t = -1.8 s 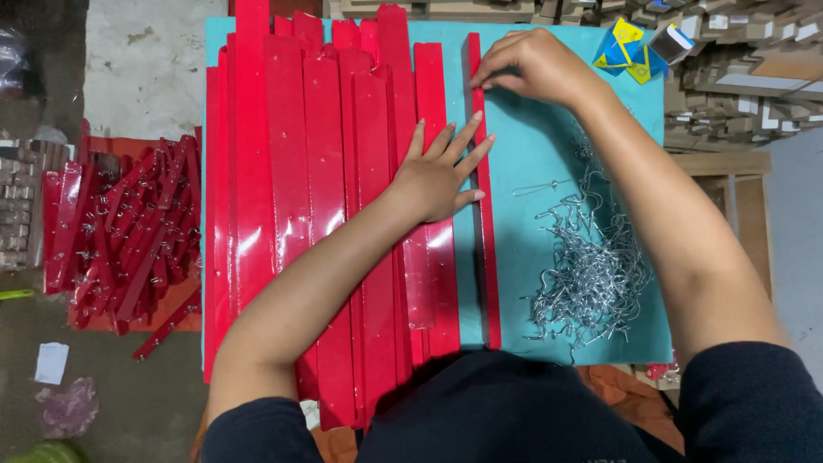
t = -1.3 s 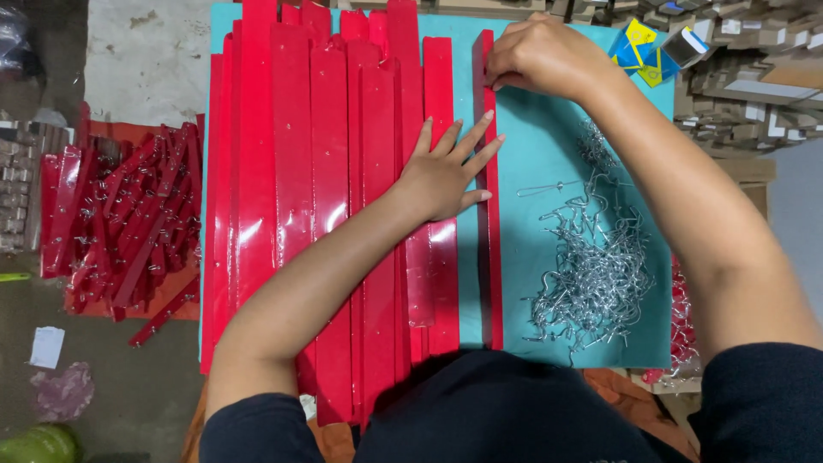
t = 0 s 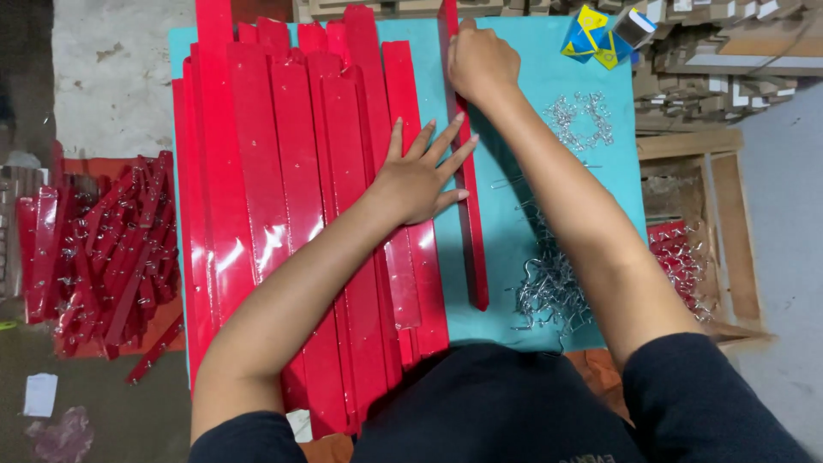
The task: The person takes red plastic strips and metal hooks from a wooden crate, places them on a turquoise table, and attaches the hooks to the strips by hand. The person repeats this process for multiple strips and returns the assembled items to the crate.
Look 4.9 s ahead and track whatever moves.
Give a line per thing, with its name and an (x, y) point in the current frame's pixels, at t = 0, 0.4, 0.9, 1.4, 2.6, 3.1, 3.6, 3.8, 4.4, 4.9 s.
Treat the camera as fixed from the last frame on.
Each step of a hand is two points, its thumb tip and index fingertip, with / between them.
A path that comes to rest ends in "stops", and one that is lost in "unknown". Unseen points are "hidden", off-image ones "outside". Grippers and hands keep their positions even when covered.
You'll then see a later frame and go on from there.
small metal screw eye: hidden hidden (567, 117) (478, 246) (477, 247) (472, 253) stops
left hand: (469, 192)/(477, 138) (473, 208)/(471, 141) (475, 221)/(475, 145) (471, 238)/(479, 150) stops
right hand: (460, 44)/(471, 41) (563, 124)/(565, 115) (568, 125)/(570, 120) (482, 251)/(480, 248) (478, 256)/(480, 255) (478, 264)/(465, 240) (477, 252)/(482, 255) (477, 255)/(484, 260) (475, 252)/(485, 259) (476, 255)/(478, 250)

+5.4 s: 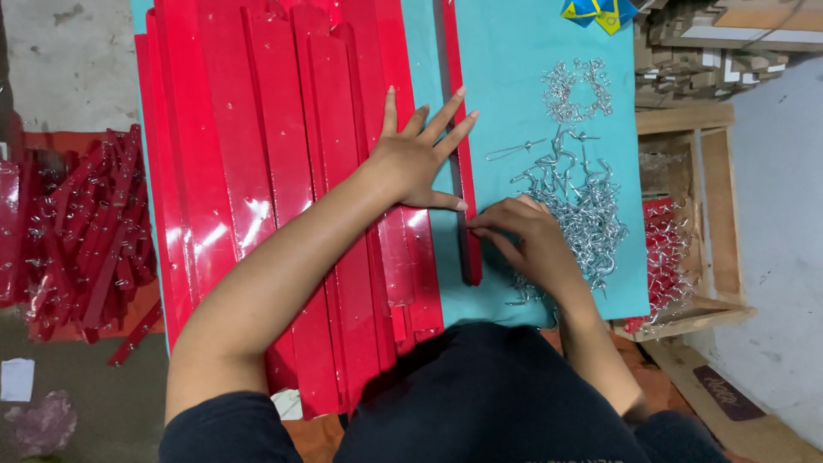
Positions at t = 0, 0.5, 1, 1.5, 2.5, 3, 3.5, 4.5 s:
red plastic strip: (459, 129) (460, 124) (465, 120) (469, 112) (467, 111) (469, 113) (463, 115) (452, 118)
right hand: (482, 231)/(469, 223) (469, 231)/(480, 229) (473, 230)/(471, 218) (475, 224)/(484, 224) (468, 218)/(483, 227) (481, 221)/(483, 221) (471, 222)/(477, 231) (563, 174)/(563, 165)

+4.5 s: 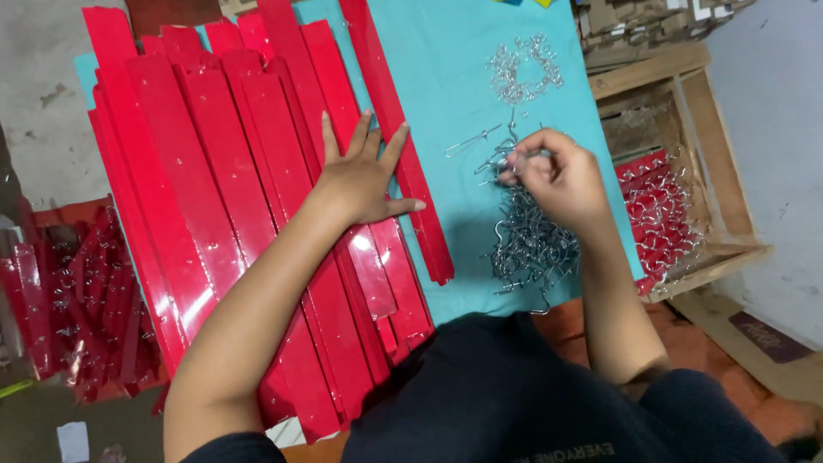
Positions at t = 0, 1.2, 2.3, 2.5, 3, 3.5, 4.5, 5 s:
red plastic strip: (397, 132) (404, 151) (403, 145) (401, 145) stops
metal screw hook: (517, 162) (457, 262) (443, 265) stops
metal screw hook: hidden hidden hidden hidden (517, 148) (489, 147) (430, 187) (417, 203)
left hand: (420, 210)/(406, 131) (414, 220)/(411, 134) (417, 220)/(412, 134) (417, 221)/(412, 134) (415, 221)/(409, 134) (413, 223)/(389, 127) stops
right hand: (515, 164)/(513, 156) (463, 254)/(466, 263) (445, 263)/(448, 269) (448, 265)/(451, 269) (525, 162)/(521, 146) (483, 161)/(491, 151) (437, 196)/(435, 193) (426, 202)/(424, 205)

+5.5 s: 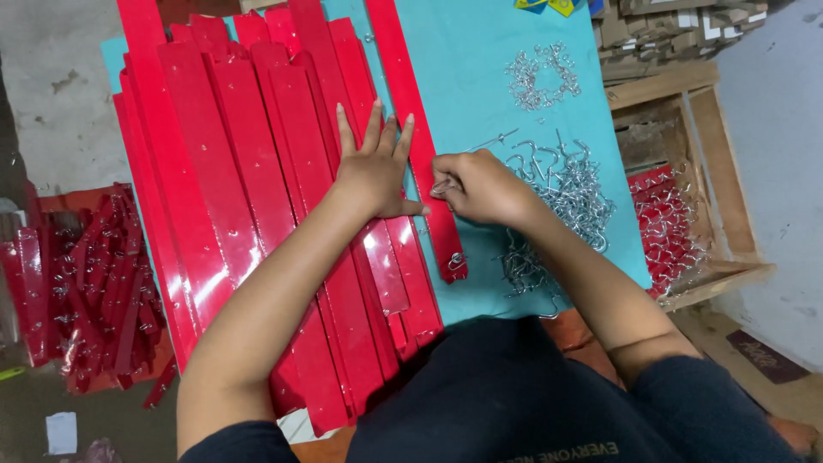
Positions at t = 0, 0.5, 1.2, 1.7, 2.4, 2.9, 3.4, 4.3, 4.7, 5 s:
metal screw hook: hidden hidden (524, 156) (432, 124) (414, 126) (415, 118) (421, 119) (404, 128) stops
metal screw hook: hidden hidden hidden hidden hidden hidden hidden (502, 153) (491, 97) (396, 24)
left hand: (426, 215)/(410, 119) (434, 222)/(412, 122) (453, 193)/(412, 116) (453, 199)/(401, 112) (452, 199)/(404, 114) (449, 195)/(410, 75) (459, 195)/(418, 92) (440, 215)/(394, 103) (431, 218)/(401, 112) (430, 207)/(399, 102)
right hand: (443, 189)/(437, 189) (443, 195)/(429, 186) (525, 150)/(531, 149) (436, 118)/(443, 99) (431, 119)/(428, 119) (426, 113)/(426, 118) (428, 123)/(430, 128) (515, 171)/(508, 159) (514, 122)/(513, 105) (430, 51)/(429, 38)

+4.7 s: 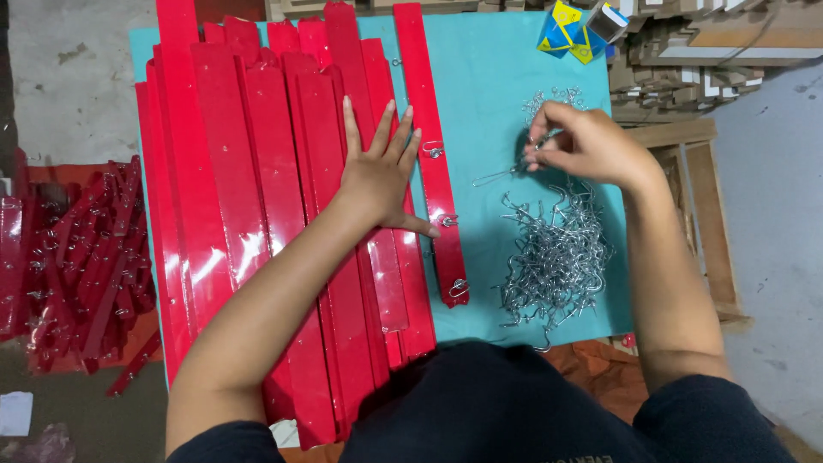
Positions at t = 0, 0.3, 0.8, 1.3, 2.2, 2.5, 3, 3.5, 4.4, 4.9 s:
red plastic strip: (431, 154) (431, 155) (430, 157) (429, 156) (432, 156) (432, 155) (432, 151) (438, 183) (436, 190) (434, 190)
metal screw hook: (535, 148) (455, 70) (418, 82) (413, 70) (410, 80) (407, 119) stops
metal screw hook: hidden hidden hidden hidden hidden hidden (506, 193) (502, 205) (436, 47) (429, 43)
left hand: (439, 241)/(422, 134) (439, 229)/(421, 125) (439, 232)/(421, 125) (438, 233)/(420, 127) (437, 233)/(419, 128) (436, 232)/(426, 131) (435, 203)/(436, 149) (438, 224)/(441, 179) (424, 191)/(415, 130) (424, 191)/(416, 129)
right hand: (530, 159)/(532, 143) (458, 81)/(458, 69) (440, 65)/(441, 71) (444, 45)/(453, 61) (424, 78)/(429, 76) (486, 151)/(491, 109) (507, 217)/(494, 195) (508, 233)/(502, 229) (432, 36)/(442, 27) (421, 33)/(435, 33)

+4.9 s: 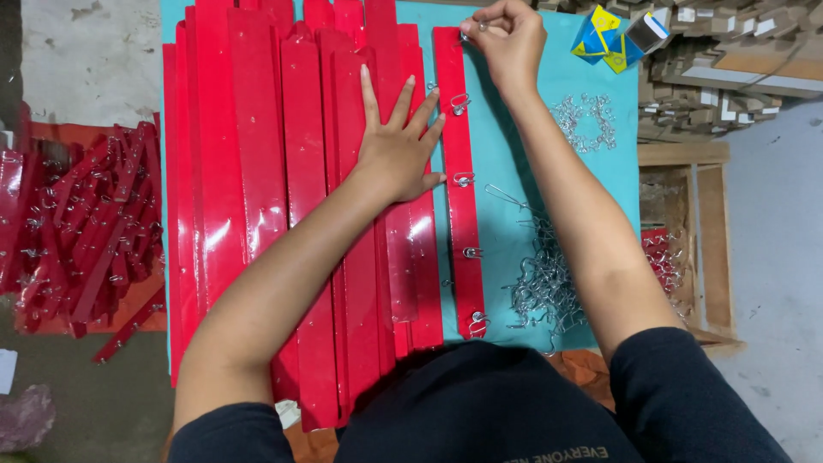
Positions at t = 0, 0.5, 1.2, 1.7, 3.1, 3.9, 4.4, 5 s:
red plastic strip: (459, 181) (459, 178) (459, 182) (462, 189) (470, 160) (470, 159) stops
metal screw hook: (463, 179) (463, 179) (463, 179) (463, 179) (463, 179) (472, 174) (473, 160) (473, 160)
metal screw hook: (459, 104) (459, 104) (459, 104) (459, 104) (483, 86) (487, 73) stops
metal screw hook: (471, 32) (459, 18) (455, 29) (452, 43) outside hidden hidden hidden
left hand: (450, 182)/(448, 119) (448, 181)/(447, 117) (454, 179)/(438, 112) (466, 169)/(438, 143) (475, 136)/(450, 139) (475, 131)/(450, 132) (467, 117)/(442, 117) (467, 111)/(441, 110)
right hand: (462, 22)/(477, 23) (451, 24)/(470, 48) (448, 43)/(460, 20) (439, 21)/(452, 40) (476, 61)/(484, 84) (476, 177)/(475, 158) (480, 253)/(468, 212) (476, 260)/(473, 222)

